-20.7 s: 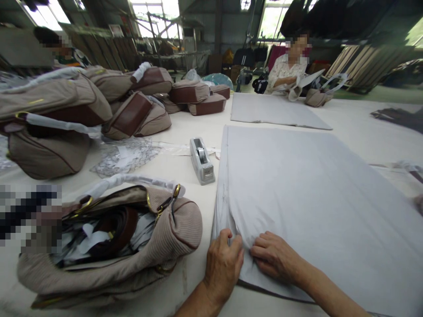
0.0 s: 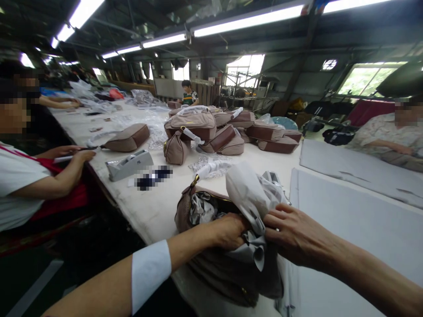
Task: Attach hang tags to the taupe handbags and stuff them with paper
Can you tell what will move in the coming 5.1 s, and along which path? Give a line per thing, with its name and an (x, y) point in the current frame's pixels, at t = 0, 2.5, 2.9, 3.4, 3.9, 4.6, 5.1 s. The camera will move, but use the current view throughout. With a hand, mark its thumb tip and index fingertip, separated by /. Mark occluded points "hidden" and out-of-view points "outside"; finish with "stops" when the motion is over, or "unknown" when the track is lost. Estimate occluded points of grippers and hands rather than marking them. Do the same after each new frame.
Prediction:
taupe handbag with wrapped handle: hidden (229, 262) (235, 270) (240, 267) (237, 269) (240, 270) (243, 261)
grey stuffing paper sheet: (254, 211) (231, 231) (232, 239) (239, 235) (236, 239) (245, 243) (264, 241)
right hand: (268, 239)/(269, 244) (280, 247)/(278, 249) (275, 273)/(280, 271) (289, 258)/(283, 258) (283, 275)/(280, 271) (292, 271)/(298, 280) (334, 258)/(336, 228)

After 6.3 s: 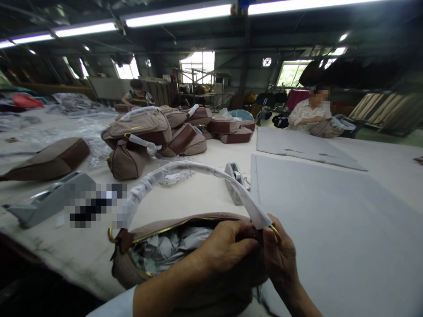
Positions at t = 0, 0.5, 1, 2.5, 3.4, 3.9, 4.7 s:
taupe handbag with wrapped handle: (188, 264) (183, 266) (177, 270) (187, 271) (189, 273) (189, 277) (178, 269)
grey stuffing paper sheet: (173, 247) (165, 246) (157, 248) (146, 237) (146, 246) (153, 246) hidden
left hand: (258, 243)/(256, 249) (229, 245)/(233, 249) (223, 246)/(225, 251) (191, 264)/(196, 252) (220, 283)/(221, 239) (222, 248)/(222, 251) (154, 209)/(154, 210)
right hand: (265, 226)/(257, 228) (258, 228)/(255, 241) (241, 245)/(238, 245) (230, 251)/(225, 247) (235, 259)/(229, 254) (237, 258)/(228, 253) (220, 260)/(214, 260)

